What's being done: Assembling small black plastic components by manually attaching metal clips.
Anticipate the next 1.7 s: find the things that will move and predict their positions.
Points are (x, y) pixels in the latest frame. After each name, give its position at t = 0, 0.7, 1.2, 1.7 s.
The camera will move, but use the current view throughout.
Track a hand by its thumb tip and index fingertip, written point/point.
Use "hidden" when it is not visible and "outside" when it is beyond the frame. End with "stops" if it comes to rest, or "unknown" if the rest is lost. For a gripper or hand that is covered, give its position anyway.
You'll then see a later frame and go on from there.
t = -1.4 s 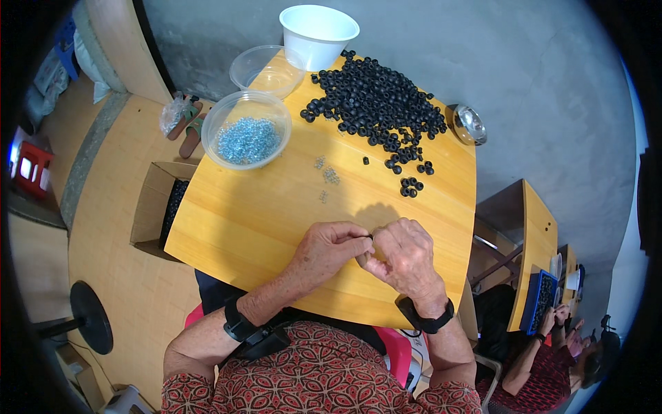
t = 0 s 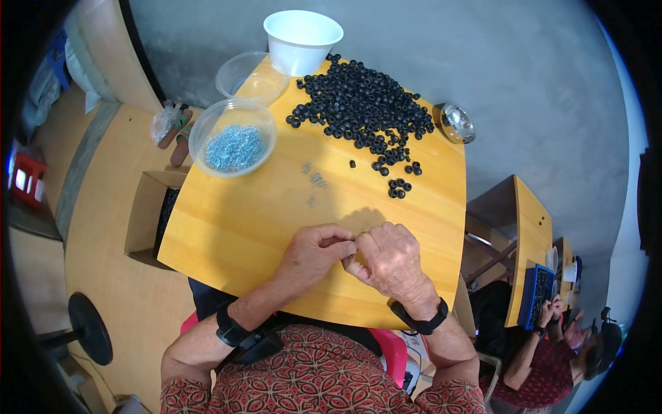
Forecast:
right hand: (353, 252)/(367, 250) (373, 250)/(370, 243) (372, 249)/(377, 245) (371, 246)/(382, 249)

